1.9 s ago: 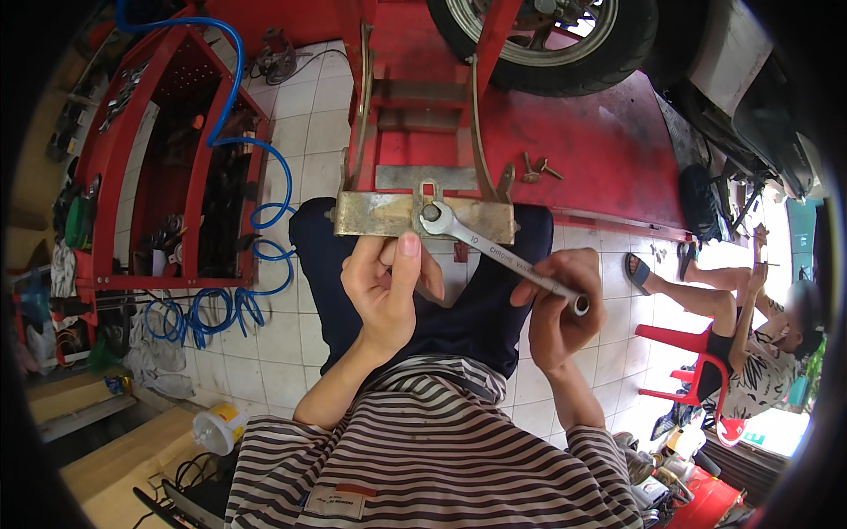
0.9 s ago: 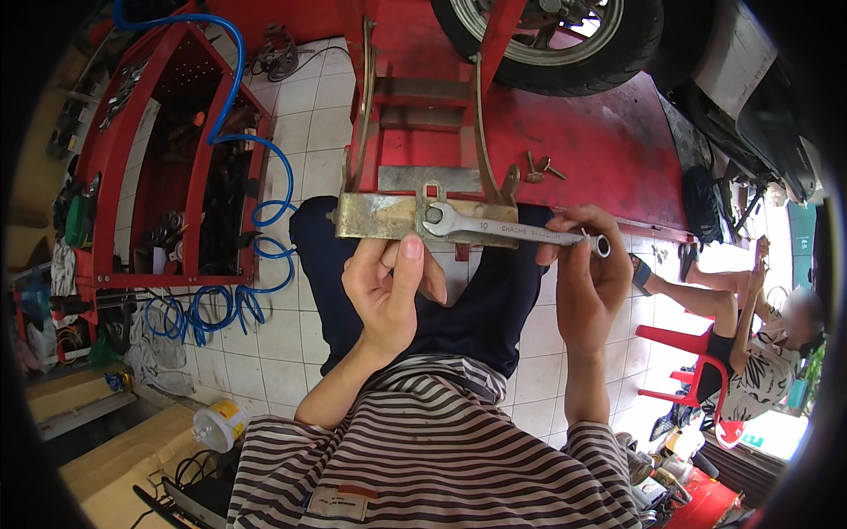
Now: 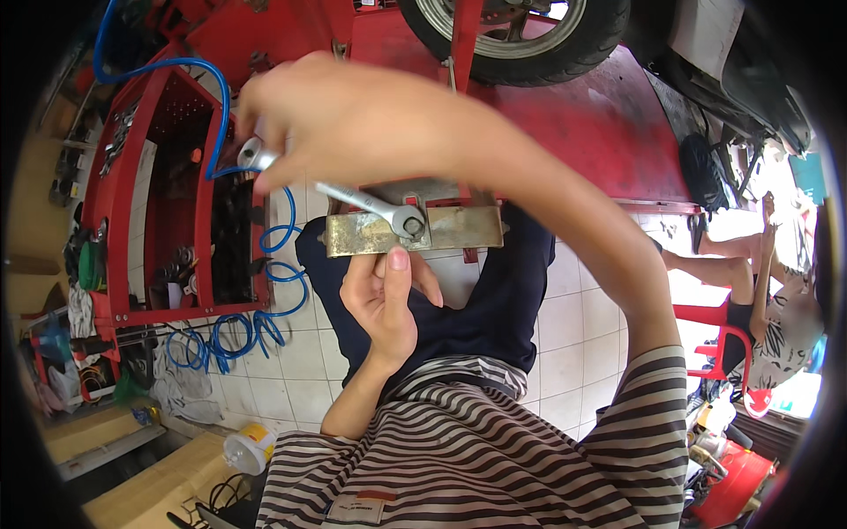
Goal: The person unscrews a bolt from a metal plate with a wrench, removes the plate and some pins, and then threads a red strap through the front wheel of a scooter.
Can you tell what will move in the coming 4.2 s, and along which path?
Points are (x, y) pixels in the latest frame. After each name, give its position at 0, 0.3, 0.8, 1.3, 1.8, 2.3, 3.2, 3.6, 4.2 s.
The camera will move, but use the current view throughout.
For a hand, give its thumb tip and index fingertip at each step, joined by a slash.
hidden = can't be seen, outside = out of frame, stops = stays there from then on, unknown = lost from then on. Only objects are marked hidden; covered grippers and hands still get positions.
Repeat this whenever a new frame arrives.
silver combination wrench: (341, 194) (358, 252) (381, 304) (403, 328) (427, 312) (468, 298) (499, 226) (458, 169) (355, 179)
small hex bolt: (413, 226) (411, 227) (417, 223) (417, 222) (420, 226) (420, 226) (428, 224) stops
right hand: (279, 179)/(268, 136) (288, 337)/(273, 309) (378, 388)/(325, 384) (410, 410)/(367, 409) (429, 412)/(399, 413) (517, 414)/(488, 394) (598, 218)/(558, 197) (495, 96)/(464, 90) (270, 138)/(274, 132)

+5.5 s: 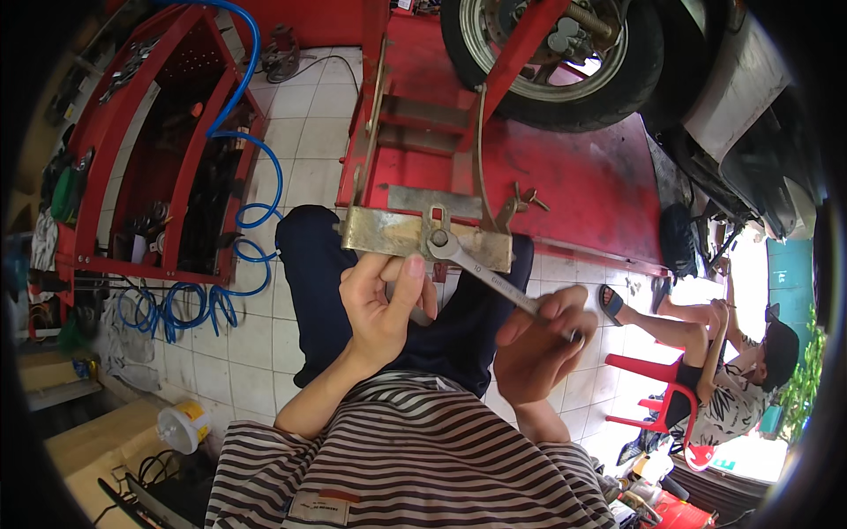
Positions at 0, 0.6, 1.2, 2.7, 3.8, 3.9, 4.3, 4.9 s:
silver combination wrench: (500, 284) (643, 260) (603, 193) (571, 208) (502, 159) (501, 157) (523, 136) (613, 221)
small hex bolt: (439, 238) (440, 237) (430, 238) (548, 200) hidden hidden hidden (548, 194)
T-shaped slotted metal plate: (435, 206) (435, 206) (435, 206) (435, 206) (442, 207) (441, 208) (465, 185) (582, 199)
left hand: (414, 255)/(421, 267) (418, 254)/(426, 262) (429, 252)/(433, 263) (399, 252)/(416, 277) (414, 250)/(426, 277) (417, 252)/(426, 278) (422, 268)/(430, 270) (365, 311)/(371, 314)
right hand: (569, 347)/(546, 314) (667, 251)/(651, 236) (468, 252)/(452, 223) (550, 202)/(555, 197) (440, 208)/(447, 193) (438, 209)/(446, 194) (462, 176)/(464, 169) (578, 192)/(579, 198)

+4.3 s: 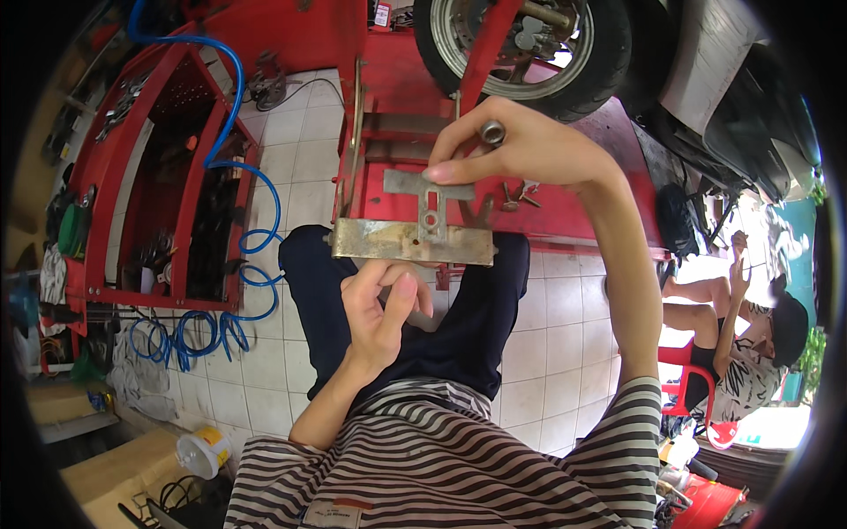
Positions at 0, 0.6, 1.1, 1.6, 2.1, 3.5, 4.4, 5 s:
silver combination wrench: (490, 138) (606, 209) (586, 206) (593, 235) (550, 249) (566, 128) (602, 123) (611, 97)
T-shaped slotted metal plate: (430, 189) (565, 191) (557, 195) stops
left hand: (410, 271)/(419, 274) (367, 320)/(374, 323) (358, 292)/(362, 300) (364, 287)/(367, 295) (365, 285)/(370, 295) (334, 53)/(358, 61) outside outside
right hand: (436, 182)/(440, 176) (565, 185)/(568, 191) (569, 190)/(575, 192) (610, 207)/(588, 221) (559, 264)/(550, 250) (567, 155)/(540, 177) (586, 88)/(557, 84) (602, 71)/(569, 58)

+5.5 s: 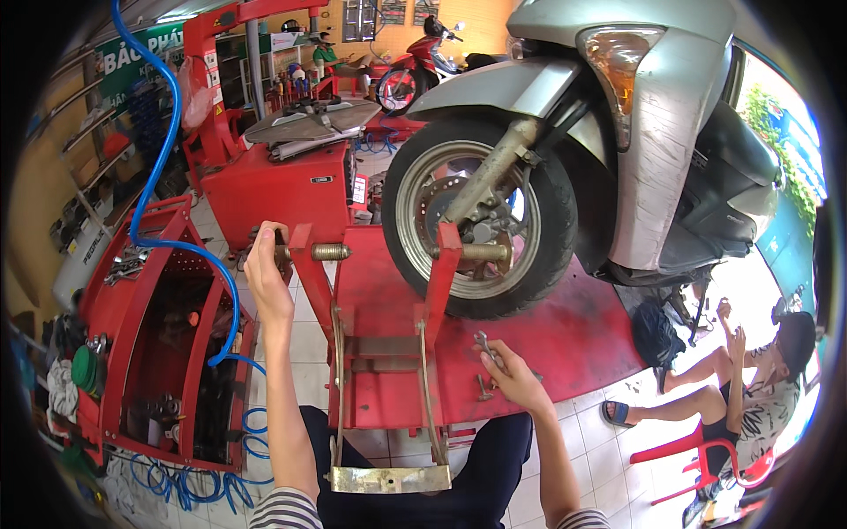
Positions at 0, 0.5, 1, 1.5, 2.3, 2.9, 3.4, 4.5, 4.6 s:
silver combination wrench: (496, 357) (487, 387) (489, 384) stops
left hand: (261, 226)/(285, 239) (257, 218)/(284, 216) (257, 213)/(281, 205) (267, 217)/(288, 225) (268, 220)/(289, 233) stops
right hand: (484, 355)/(482, 349) (492, 388)/(483, 375) (489, 386)/(485, 376) (499, 275)/(508, 248) (491, 240)/(492, 233) (505, 255)/(492, 229) (507, 256)/(494, 233) (498, 248)/(491, 228) (497, 252)/(494, 226)

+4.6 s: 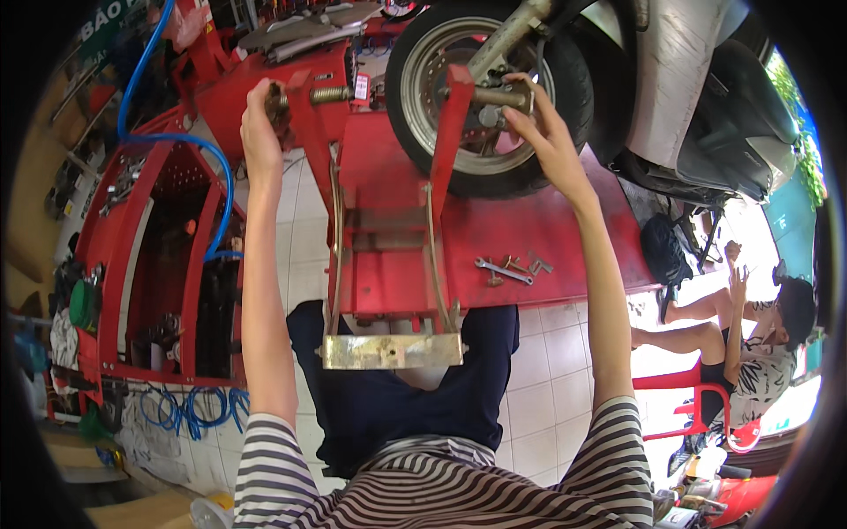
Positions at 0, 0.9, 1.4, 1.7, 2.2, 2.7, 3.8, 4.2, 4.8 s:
left hand: (255, 88)/(286, 98) (254, 86)/(286, 94) (254, 87)/(282, 96) (221, 279)/(220, 259) (317, 447)/(318, 450) (302, 420)/(299, 422) (263, 82)/(281, 105) (255, 82)/(286, 106) (259, 86)/(284, 94)
right hand: (508, 109)/(504, 86) (521, 101)/(505, 94) (525, 80)/(503, 84) (526, 82)/(504, 81) (540, 88)/(516, 87) (534, 86)/(508, 92) (522, 109)/(509, 94) (529, 103)/(525, 86) (522, 115)/(523, 82)

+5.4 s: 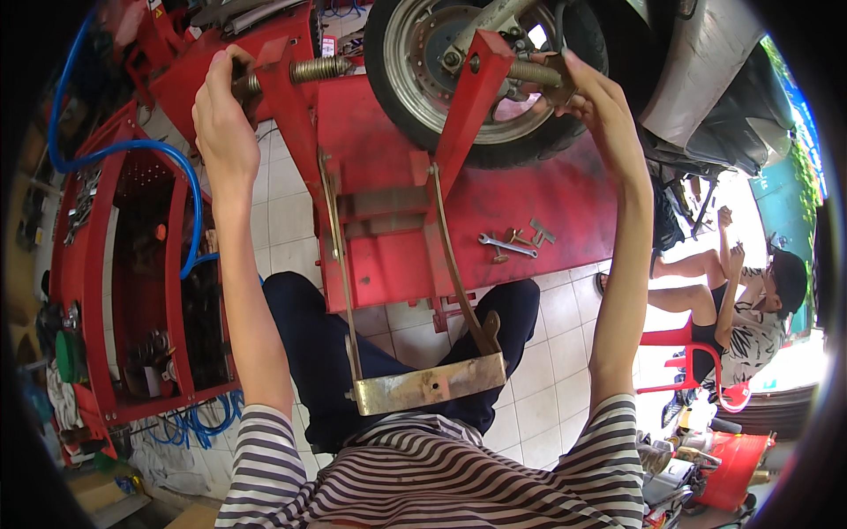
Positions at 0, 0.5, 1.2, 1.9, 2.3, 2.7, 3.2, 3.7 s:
left hand: (216, 60)/(248, 64) (216, 59)/(251, 82) (212, 61)/(252, 80) (217, 59)/(253, 81) (215, 62)/(251, 85) (217, 61)/(252, 83) stops
right hand: (569, 71)/(540, 59) (566, 88)/(550, 57) (570, 71)/(537, 72) (580, 65)/(547, 54) (569, 87)/(558, 55) (584, 83)/(555, 57) (575, 65)/(537, 64) (597, 91)/(569, 51)

